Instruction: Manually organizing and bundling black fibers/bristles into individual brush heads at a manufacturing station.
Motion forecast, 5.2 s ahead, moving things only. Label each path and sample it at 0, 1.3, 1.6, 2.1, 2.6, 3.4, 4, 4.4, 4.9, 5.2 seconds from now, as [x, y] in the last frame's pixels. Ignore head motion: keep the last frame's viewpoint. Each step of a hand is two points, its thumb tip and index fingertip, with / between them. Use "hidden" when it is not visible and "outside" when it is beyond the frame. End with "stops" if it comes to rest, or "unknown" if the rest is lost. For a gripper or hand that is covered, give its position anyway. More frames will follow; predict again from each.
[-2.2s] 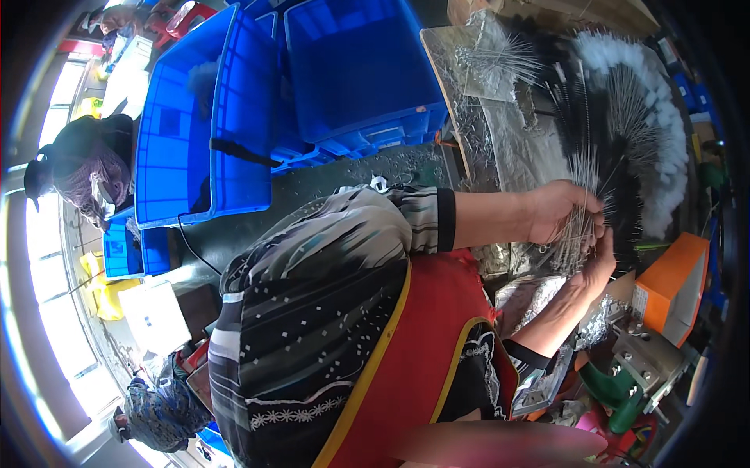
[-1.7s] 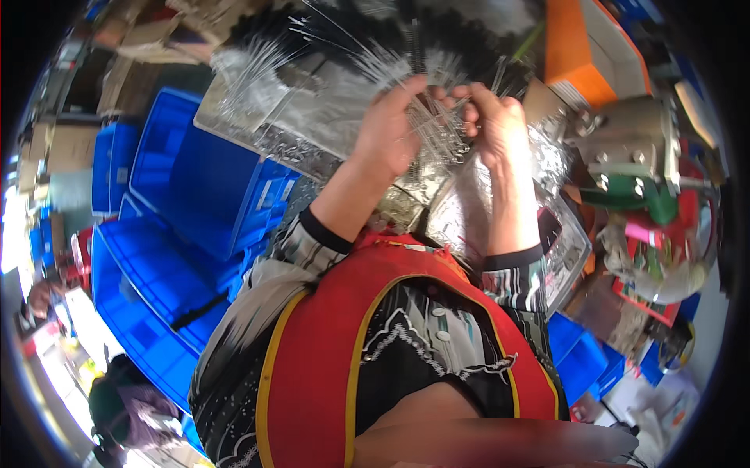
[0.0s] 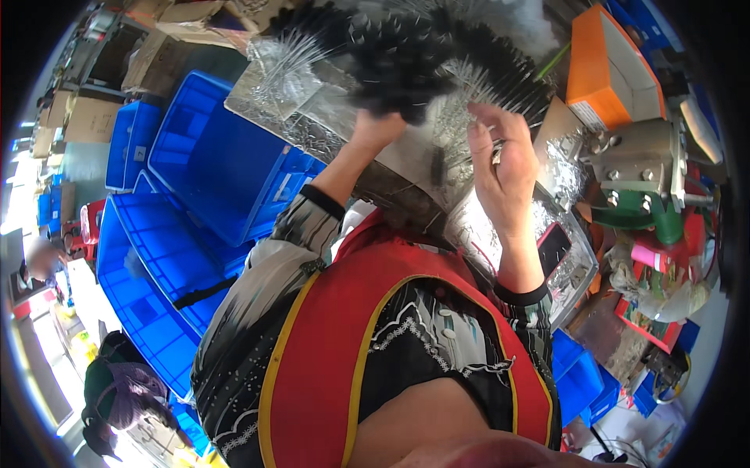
bundle of black wire-stem brushes: [396, 73] [392, 117] [394, 77] [401, 78] [346, 41] [433, 119] [518, 143] stops
cloth-wrapped press lever: [662, 298] [662, 298] [662, 298] [662, 298] [662, 298] [662, 298] [662, 308] [674, 312] [670, 303] [660, 300]
left hand: [417, 93]/[407, 89] [378, 99]/[382, 88] [414, 76]/[422, 67] [418, 64]/[425, 56] outside [408, 78]/[422, 68] [529, 120]/[536, 114] stops
right hand: [472, 130]/[479, 116] [401, 149]/[403, 123] [446, 81]/[489, 14] [465, 127]/[482, 110] [444, 152]/[444, 152] [514, 200]/[513, 195] [639, 276]/[636, 276] [673, 291]/[666, 287] [655, 285]/[650, 284] [635, 273]/[632, 271]

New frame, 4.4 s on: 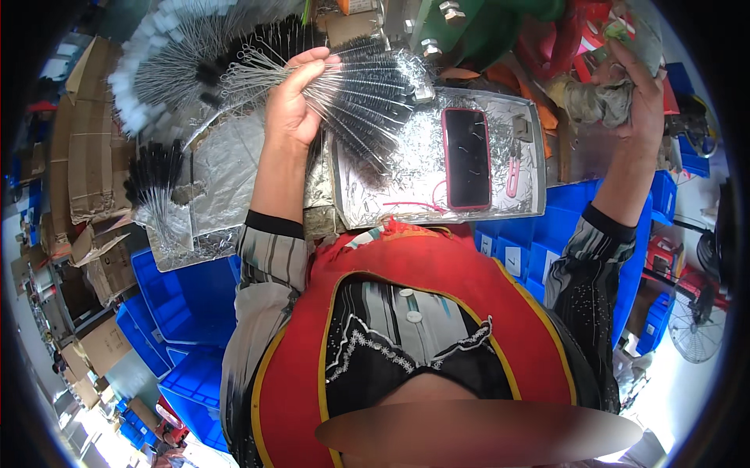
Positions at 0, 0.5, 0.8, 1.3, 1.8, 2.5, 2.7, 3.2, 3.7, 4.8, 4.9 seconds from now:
cloth-wrapped press lever: [621, 91] [606, 83] [587, 92] [602, 85] [581, 88] [600, 86] [604, 87] stops
right hand: [620, 54]/[610, 58] [597, 66]/[591, 70] [566, 76]/[562, 76] [593, 69]/[585, 72] [564, 74]/[559, 75] [593, 69]/[587, 71] stops

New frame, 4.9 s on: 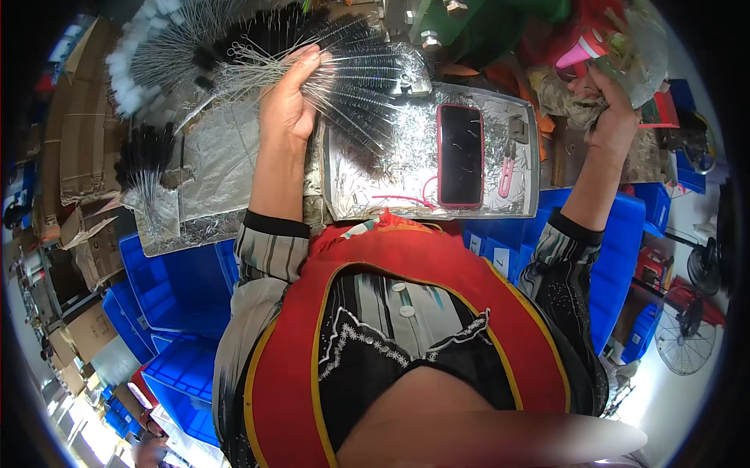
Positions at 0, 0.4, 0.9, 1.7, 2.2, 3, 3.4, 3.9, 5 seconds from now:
cloth-wrapped press lever: [608, 90] [581, 94] [606, 89] stops
left hand: [313, 56]/[316, 48] [307, 58]/[307, 48] [310, 56]/[311, 48] [314, 57]/[312, 46] [320, 54]/[314, 45] [306, 50]/[304, 46] [303, 50]/[300, 49] [332, 63]/[332, 51] [307, 53]/[305, 44]
right hand: [598, 73]/[590, 70] [563, 73]/[556, 72] [595, 69]/[590, 71] [593, 68]/[589, 73] [592, 72]/[585, 72] [594, 69]/[587, 77] [593, 71]/[585, 71] [590, 74]/[580, 78] [594, 70]/[585, 71]

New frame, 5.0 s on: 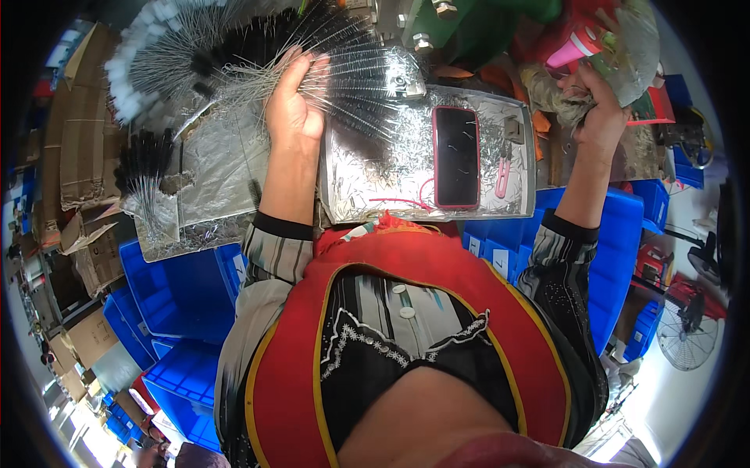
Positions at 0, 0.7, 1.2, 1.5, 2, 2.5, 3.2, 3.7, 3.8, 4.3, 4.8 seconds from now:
cloth-wrapped press lever: [600, 89] [580, 93] [599, 89] [587, 93] [596, 89] [602, 87] [600, 88] stops
left hand: [303, 59]/[302, 50] [304, 53]/[301, 48] [306, 56]/[303, 51] [302, 56]/[298, 52] [304, 58]/[297, 50] [302, 55]/[299, 52] [314, 59]/[312, 51] [315, 63]/[310, 50] [314, 61]/[310, 49] [302, 55]/[301, 53] [310, 40]/[306, 39]
right hand: [587, 69]/[579, 70] [564, 71]/[560, 75] [586, 69]/[579, 73] [573, 73]/[568, 75] [582, 67]/[579, 67] [592, 67]/[582, 70] [587, 64]/[581, 69] [586, 66]/[581, 74] [586, 66]/[579, 72] [585, 67]/[580, 71] [582, 70]/[573, 74]

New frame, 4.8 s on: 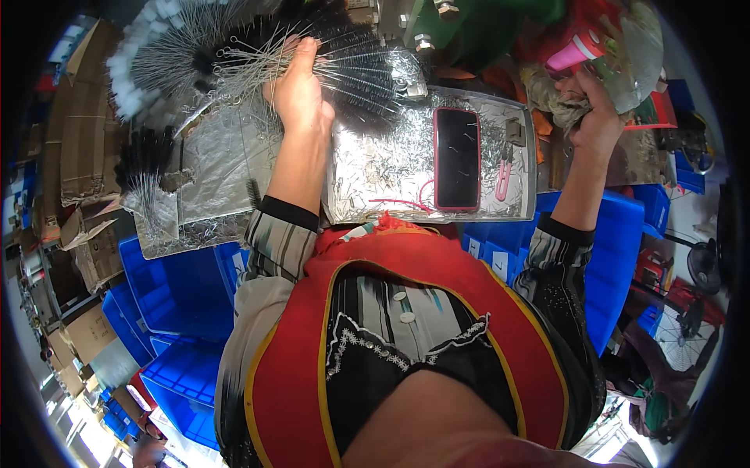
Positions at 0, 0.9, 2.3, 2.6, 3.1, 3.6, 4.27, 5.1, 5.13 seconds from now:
cloth-wrapped press lever: [598, 94] [605, 90] [600, 93] [600, 93] [601, 92] [581, 95] [601, 92] stops
left hand: [311, 39]/[307, 38] [327, 53]/[325, 48] [314, 56]/[317, 48] [309, 61]/[295, 49] [313, 61]/[295, 52] [309, 59]/[305, 54] [314, 61]/[308, 49] [304, 69]/[287, 57] [304, 69]/[287, 57]
right hand: [585, 73]/[576, 76] [592, 68]/[585, 73] [589, 67]/[581, 72] [589, 69]/[582, 69] [589, 70]/[582, 68] [560, 73]/[557, 75] [588, 69]/[586, 72] stops

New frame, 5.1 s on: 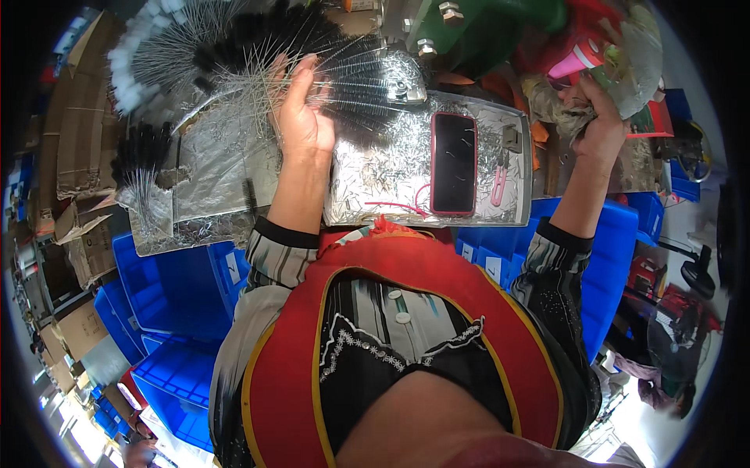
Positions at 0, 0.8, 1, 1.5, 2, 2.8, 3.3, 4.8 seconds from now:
left hand: [306, 70]/[289, 57] [310, 68]/[293, 55] [310, 68]/[295, 55] [334, 60]/[325, 47] [326, 54]/[323, 50] [314, 60]/[313, 56] [319, 56]/[308, 52] [312, 46]/[298, 46]

